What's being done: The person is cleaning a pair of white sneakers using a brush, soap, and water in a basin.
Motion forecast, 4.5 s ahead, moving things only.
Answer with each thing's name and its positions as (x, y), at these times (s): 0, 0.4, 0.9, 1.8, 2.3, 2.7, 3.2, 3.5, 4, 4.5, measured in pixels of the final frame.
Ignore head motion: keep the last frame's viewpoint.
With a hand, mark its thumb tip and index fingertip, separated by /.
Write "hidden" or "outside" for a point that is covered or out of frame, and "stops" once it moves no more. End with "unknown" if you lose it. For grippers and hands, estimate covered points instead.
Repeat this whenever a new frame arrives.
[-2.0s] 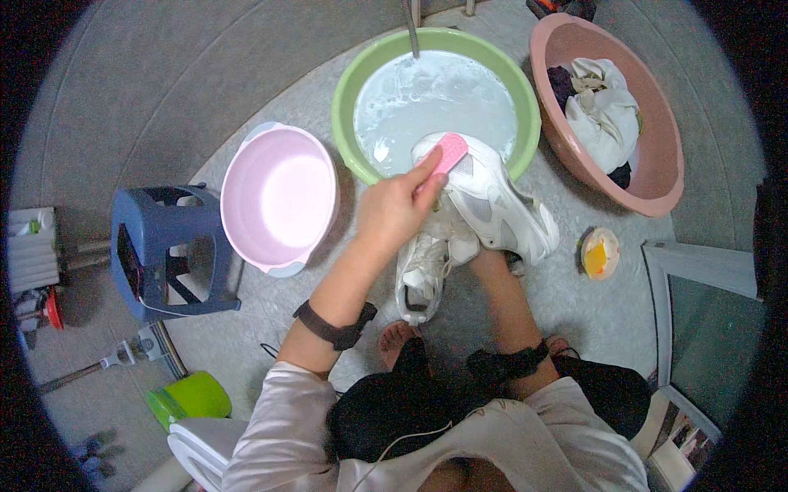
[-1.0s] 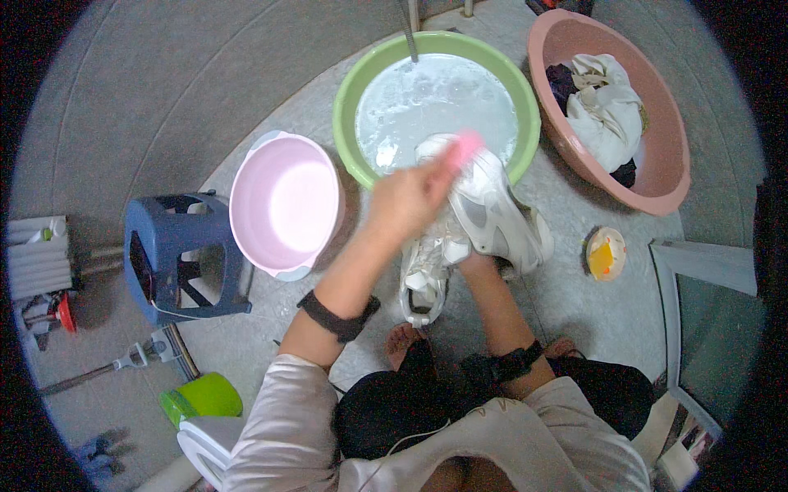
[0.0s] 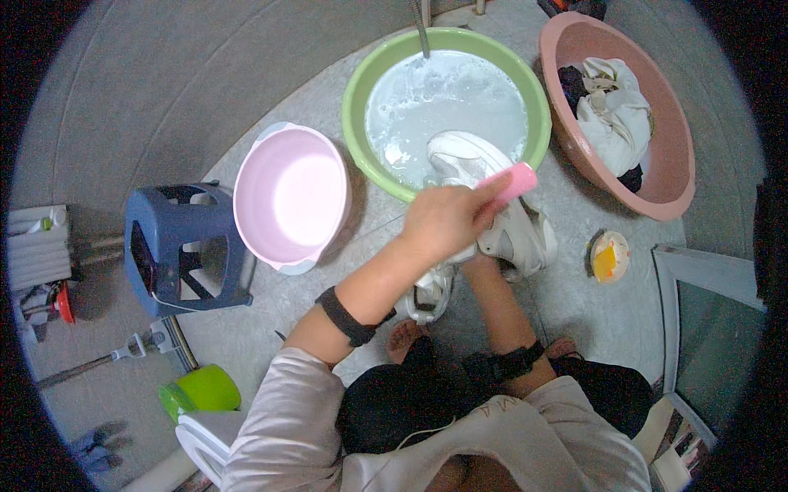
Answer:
white sneaker: (496, 212) (491, 202) (493, 204) (481, 209) (481, 219) (468, 220) (471, 213) (468, 225) (462, 224) (474, 208)
pink scrub brush: (506, 186) (439, 140) (448, 158) (459, 144) (486, 185) (481, 190) (525, 237) (506, 199) (492, 197) (513, 237)
left hand: (488, 193)/(488, 168) (457, 174)/(454, 153) (441, 169)/(438, 149) (471, 179)/(467, 156) (473, 198)/(474, 175) (481, 217)/(480, 204) (503, 238)/(511, 219) (493, 227)/(481, 215) (480, 228)/(477, 216) (482, 241)/(491, 226)
right hand: (445, 199)/(456, 184) (444, 199)/(455, 182) (440, 205)/(452, 187) (439, 209)/(452, 188) (438, 197)/(452, 174) (434, 203)/(442, 186) (426, 200)/(440, 179) (428, 199)/(445, 177) (431, 208)/(443, 183) (428, 210)/(435, 188)

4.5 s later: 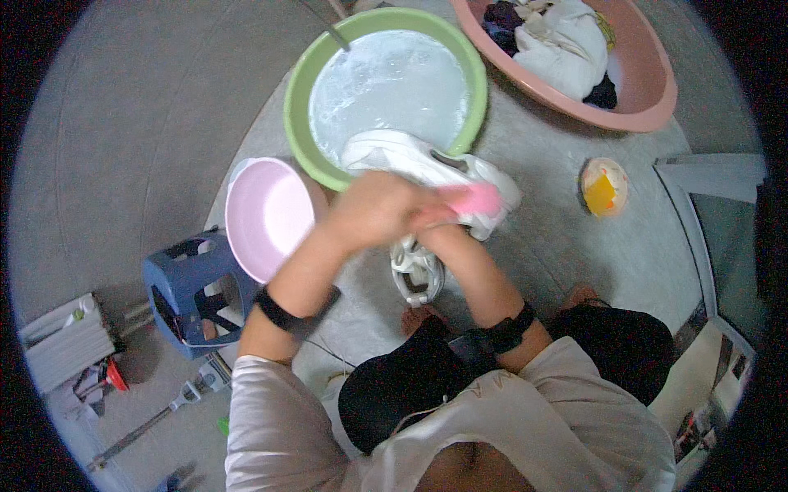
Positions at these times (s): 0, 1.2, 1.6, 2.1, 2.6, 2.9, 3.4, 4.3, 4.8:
white sneaker: (433, 178) (431, 176) (436, 168) (459, 143) (457, 154) (457, 159) (442, 164) (445, 165) (450, 170)
pink scrub brush: (465, 199) (423, 212) (331, 177) (350, 189) (386, 181) (388, 190) (351, 160) (361, 160) (353, 138)
left hand: (430, 213)/(440, 195) (397, 217)/(407, 190) (337, 197)/(325, 170) (357, 209)/(344, 178) (381, 204)/(380, 172) (390, 215)/(389, 183) (356, 180)/(348, 156) (382, 186)/(375, 159) (392, 170)/(384, 145)
right hand: (386, 195)/(391, 171) (396, 201)/(395, 181) (409, 199)/(408, 175) (438, 173)/(438, 140) (426, 182)/(424, 151) (421, 187)/(423, 157) (397, 194)/(402, 165) (408, 187)/(413, 165) (415, 203)/(417, 175)

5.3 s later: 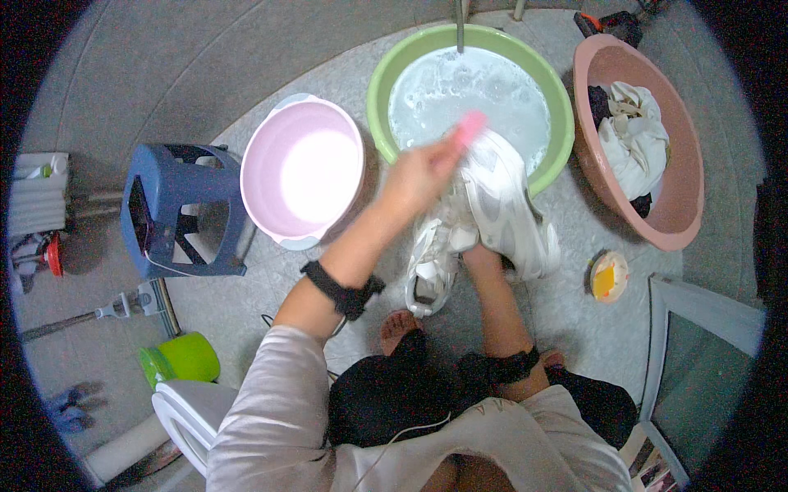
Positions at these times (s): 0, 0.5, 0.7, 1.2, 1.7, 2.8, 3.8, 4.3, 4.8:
white sneaker: (500, 204) (480, 198) (506, 204) (497, 199) (482, 195) (491, 189) (555, 254) stops
pink scrub brush: (462, 134) (409, 147) (470, 122) (397, 120) (474, 142) (439, 140) (539, 215) (517, 196) (532, 230)
yellow soap bar: (603, 280) (603, 280) (603, 280) (603, 280) (603, 280) (603, 280) (604, 279) (622, 284) (588, 247)
left hand: (466, 163)/(463, 145) (412, 153)/(409, 139) (447, 148)/(445, 125) (398, 136)/(394, 115) (465, 175)/(469, 144) (432, 177)/(436, 144) (523, 229)/(538, 204) (505, 213)/(517, 186) (515, 254)/(535, 227)
right hand: (443, 206)/(462, 184) (437, 207)/(454, 184) (437, 213)/(459, 189) (498, 214)/(484, 204) (509, 209)/(486, 193) (505, 200)/(485, 179) (590, 274)/(607, 270) (628, 284)/(630, 282) (624, 237)/(607, 206)

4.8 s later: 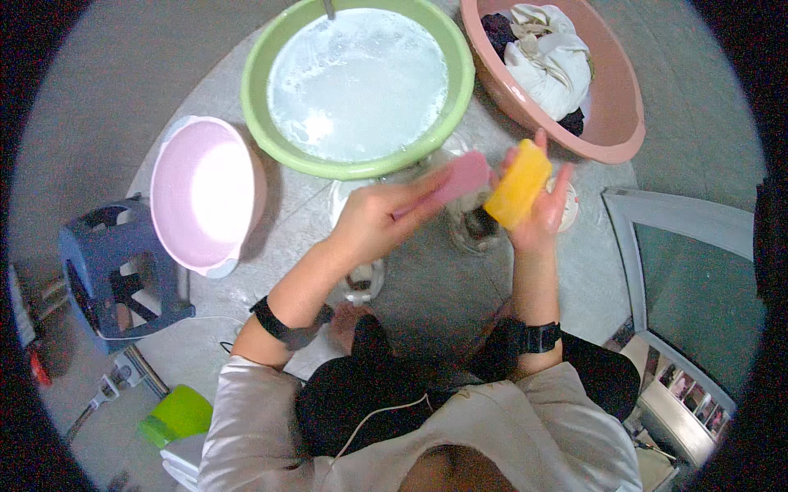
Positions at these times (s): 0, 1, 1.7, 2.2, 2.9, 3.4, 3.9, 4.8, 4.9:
white sneaker: (468, 215) (468, 215) (468, 215) (468, 197) (466, 193) (463, 199) (468, 196) (466, 204) (465, 203)
pink scrub brush: (448, 183) (408, 196) (396, 155) (373, 136) (376, 104) (439, 182) (448, 171) (402, 172) (401, 171)
yellow soap bar: (518, 184) (431, 197) (554, 214) stops
left hand: (436, 214)/(450, 179) (391, 207)/(393, 173) (392, 174)/(392, 139) (370, 155)/(366, 122) (373, 118)/(368, 97) (439, 200)/(440, 178) (436, 194)/(444, 171) (397, 197)/(380, 150) (398, 197)/(382, 150)
right hand: (562, 162)/(532, 134) (450, 149)/(419, 136) (571, 208)/(561, 195) (482, 198)/(472, 185) (489, 179)/(457, 168) (471, 199)/(459, 188) (479, 199)/(467, 189) (485, 187)/(488, 176) (484, 188)/(486, 178)

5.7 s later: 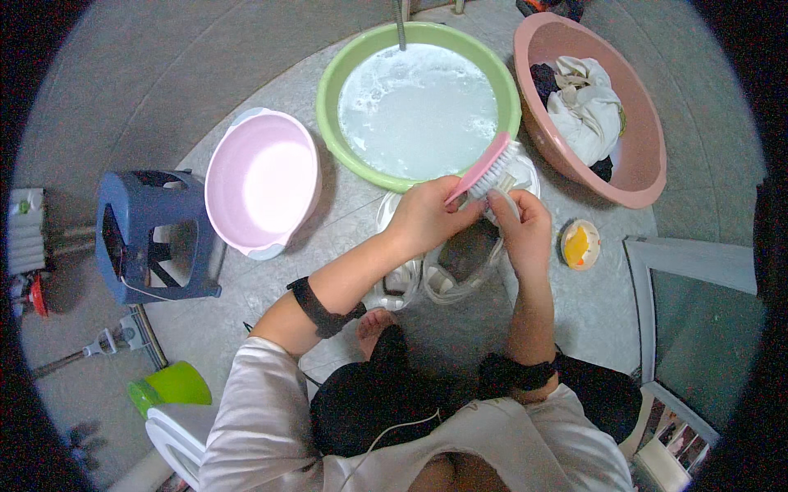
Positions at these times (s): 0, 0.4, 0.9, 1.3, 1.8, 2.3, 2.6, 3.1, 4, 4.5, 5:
white sneaker: (480, 234) (479, 252) (496, 230) (510, 231) (495, 168) (428, 86) (415, 102) (431, 96) (418, 103) (416, 105) (410, 99)
pink scrub brush: (481, 167) (483, 176) (485, 208) (456, 196) (444, 123) (379, 91) (395, 99) (416, 95) (420, 122) (427, 128) (409, 111)
left hand: (481, 209)/(461, 197) (488, 202)/(479, 203) (475, 231)/(488, 205) (447, 218)/(445, 188) (463, 163)/(468, 161) (415, 98)/(416, 112) (416, 112)/(421, 114) (423, 121)/(421, 124) (418, 134)/(417, 133) (417, 125)/(412, 134) (403, 120)/(400, 123)
right hand: (492, 194)/(492, 197) (506, 200)/(497, 209) (510, 213)/(498, 216) (528, 205)/(520, 207) (520, 132)/(542, 106) (493, 106)/(467, 101) (460, 118)/(447, 125) (440, 136)/(436, 144) (441, 133)/(469, 133) (440, 124)/(451, 123) (436, 125)/(450, 117)

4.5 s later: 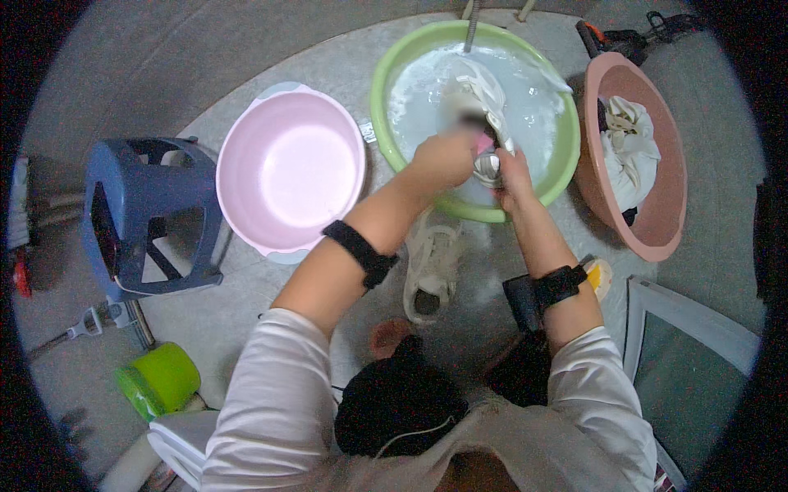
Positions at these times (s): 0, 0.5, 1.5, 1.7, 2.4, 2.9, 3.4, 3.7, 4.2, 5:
white sneaker: (479, 121) (478, 116) (478, 131) (492, 150) (474, 155) (486, 170) (488, 171) (471, 174) (470, 174) (496, 169)
pink scrub brush: (479, 144) (467, 123) (462, 136) (482, 139) hidden hidden hidden hidden hidden hidden
left hand: (471, 138)/(460, 144) (460, 132)/(452, 132) (452, 137)/(451, 139) (481, 139)/(468, 153) (465, 139)/(468, 136) (478, 146)/(472, 147) (478, 150)/(487, 147) (449, 156)/(465, 151) (448, 161)/(453, 157) (463, 163)/(469, 157)
right hand: (493, 142)/(498, 140) (491, 144)/(501, 135) (504, 123)/(487, 139) (526, 113)/(485, 123) (507, 108)/(476, 115) (527, 126)/(486, 127) (522, 124)/(486, 127) (521, 125)/(489, 130) (513, 130)/(484, 133) (539, 127)/(505, 130)

